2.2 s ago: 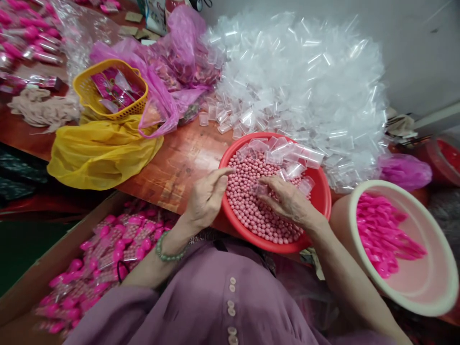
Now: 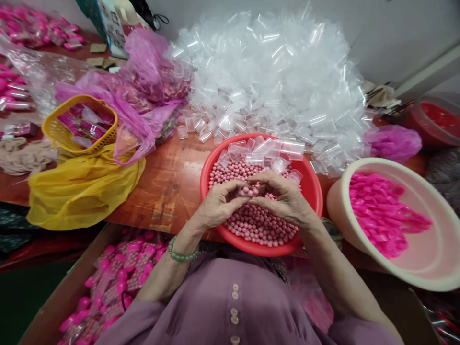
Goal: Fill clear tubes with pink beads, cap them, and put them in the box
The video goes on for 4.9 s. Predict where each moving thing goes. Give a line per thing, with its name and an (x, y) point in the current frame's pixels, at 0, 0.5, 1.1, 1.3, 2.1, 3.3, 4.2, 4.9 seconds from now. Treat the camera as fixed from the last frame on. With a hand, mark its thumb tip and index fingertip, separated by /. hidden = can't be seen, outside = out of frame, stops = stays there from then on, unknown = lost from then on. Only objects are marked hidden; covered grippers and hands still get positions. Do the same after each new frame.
clear plastic tube: (249, 191) (243, 184) (244, 190) (244, 191) (238, 183) (238, 183) (245, 182) (305, 194)
left hand: (252, 195)/(253, 190) (250, 193)/(249, 187) (256, 200)/(260, 184) (257, 201)/(254, 192) (250, 188)/(247, 182) (252, 187)/(241, 180) (251, 185)/(247, 181) (323, 209)/(316, 203)
right hand: (250, 199)/(246, 182) (246, 198)/(245, 180) (243, 199)/(243, 187) (242, 199)/(249, 190) (306, 181)/(305, 179) (354, 206)/(381, 190) (354, 205)/(367, 188) (389, 208)/(397, 195)

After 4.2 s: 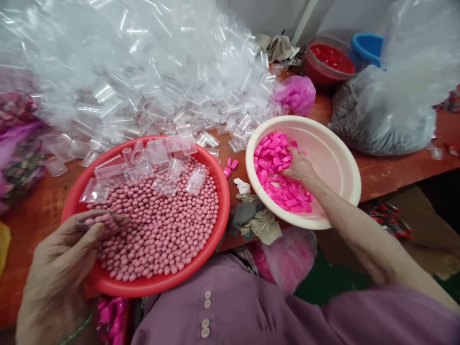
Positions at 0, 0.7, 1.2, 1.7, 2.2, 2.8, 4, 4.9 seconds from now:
clear plastic tube: (102, 222) (190, 200) (162, 193) (132, 198) (133, 208) (127, 208) (127, 226) (57, 263)
handful of pink caps: hidden (310, 153) (205, 178) (177, 194) (187, 189) stops
pink plastic cap: hidden hidden hidden hidden hidden hidden (156, 209) (102, 239)
left hand: (118, 220)/(112, 217) (206, 211)/(213, 200) (180, 195)/(183, 193) (151, 200)/(157, 193) (138, 215)/(145, 206) (138, 209)/(138, 203) (152, 219)/(153, 211) (65, 260)/(88, 235)
right hand: (278, 170)/(285, 149) (294, 167)/(297, 151) (209, 189)/(203, 168) (192, 198)/(178, 170) (214, 160)/(215, 146) (224, 164)/(219, 161) (157, 216)/(158, 202) (131, 253)/(133, 231)

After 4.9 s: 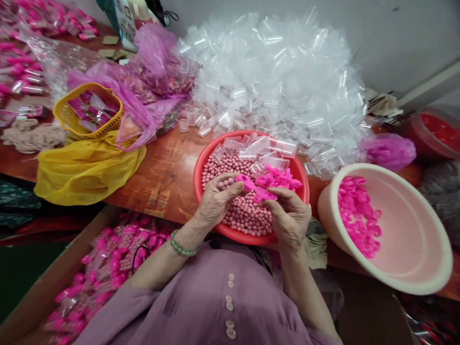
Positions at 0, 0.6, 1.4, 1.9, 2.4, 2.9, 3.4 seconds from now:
clear plastic tube: (226, 183) (221, 197) (218, 208) (218, 209) (226, 212) stops
pink plastic cap: (247, 183) (239, 197) (223, 198) (228, 203) (232, 204) (233, 203) (231, 200)
left hand: (244, 183)/(239, 177) (242, 200)/(238, 197) (226, 218)/(234, 214) (227, 218)/(229, 222) (234, 221)/(233, 222) (233, 218)/(233, 222) (232, 214)/(234, 217)
right hand: (265, 201)/(269, 188) (238, 206)/(236, 195) (228, 199)/(226, 192) (224, 214)/(225, 204) (232, 207)/(233, 208) (235, 203)/(236, 201) (232, 205)/(233, 197)

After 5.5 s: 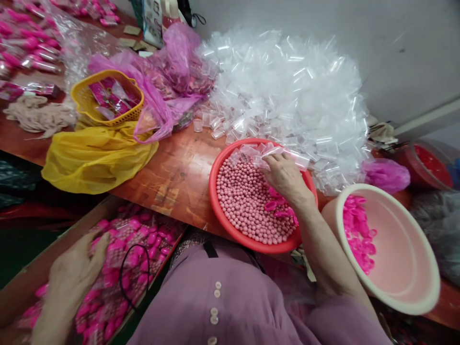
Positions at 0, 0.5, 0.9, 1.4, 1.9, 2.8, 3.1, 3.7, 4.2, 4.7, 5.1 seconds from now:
clear plastic tube: hidden (255, 165) (251, 172) (247, 182) (253, 184) (249, 182) (248, 182) (250, 183) (252, 181) (250, 182) (248, 178)
pink plastic cap: hidden hidden hidden hidden hidden hidden hidden hidden (278, 180) (271, 180) (269, 187)
left hand: (112, 239)/(113, 236) (223, 188)/(230, 178) (238, 189)/(245, 178) (240, 175)/(246, 180) (250, 190)/(260, 179) (254, 190)/(249, 188) (258, 188)/(243, 187) (262, 191)/(255, 186) (261, 192)/(259, 180) (260, 197)/(260, 180) (263, 190)/(254, 179)
right hand: (262, 167)/(261, 162) (253, 168)/(256, 164) (254, 206)/(257, 208) (240, 190)/(242, 183) (248, 193)/(250, 178) (248, 191)/(254, 178) (251, 188)/(262, 192) (296, 189)/(297, 186) (279, 191)/(274, 184) (288, 176)/(296, 172) (262, 191)/(266, 182)

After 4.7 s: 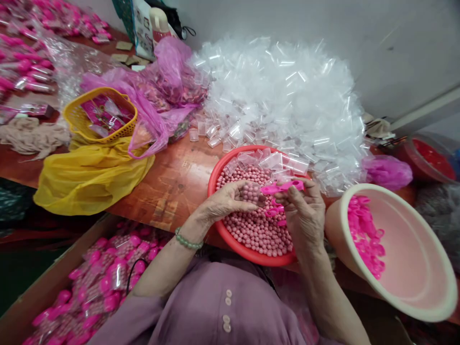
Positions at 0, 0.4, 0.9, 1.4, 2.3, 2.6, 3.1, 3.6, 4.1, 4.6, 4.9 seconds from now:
clear plastic tube: (249, 194) (247, 189) (255, 190) (261, 190) (252, 194) (252, 195) (251, 196) (251, 192) (245, 190) (245, 191) (245, 186)
pink plastic cap: (272, 190) (269, 198) (271, 195) (275, 196) (262, 186) (268, 188) (269, 191) (271, 180) (258, 179) (249, 178) (252, 176)
left hand: (261, 210)/(260, 191) (264, 202)/(254, 189) (261, 198)/(259, 191) (261, 204)/(263, 205) (263, 200)/(259, 202) (264, 202)/(257, 205) (263, 200)/(257, 203) (257, 201)/(259, 194) (260, 209)/(259, 193) (261, 201)/(253, 203) (260, 196)/(254, 194)
right hand: (288, 186)/(296, 181) (263, 202)/(266, 192) (265, 201)/(268, 190) (266, 201)/(269, 193) (258, 187)/(265, 181) (266, 187)/(274, 185) (267, 191)/(274, 188) (272, 181)/(275, 173) (258, 180)/(262, 175) (251, 177)/(254, 175) (254, 177)/(258, 175)

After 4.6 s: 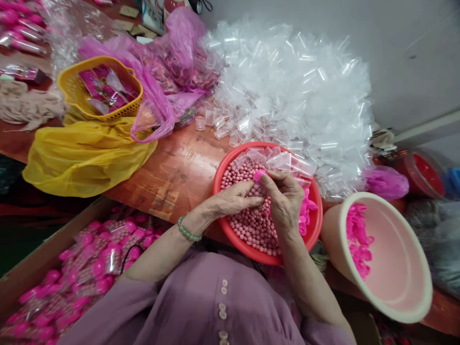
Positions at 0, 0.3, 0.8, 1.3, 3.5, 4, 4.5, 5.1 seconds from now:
clear plastic tube: hidden hidden hidden hidden (240, 164) (241, 170) (247, 179) (254, 190)
left hand: (272, 201)/(261, 202) (272, 196)/(264, 194) (269, 192)/(262, 193) (268, 191)/(259, 197) unknown
right hand: (262, 175)/(265, 174) (266, 176)/(269, 174) (244, 198)/(259, 177) (247, 196)/(260, 173) (243, 173)/(239, 166) (238, 172)/(236, 165) (248, 207)/(244, 210) (252, 201)/(251, 185)

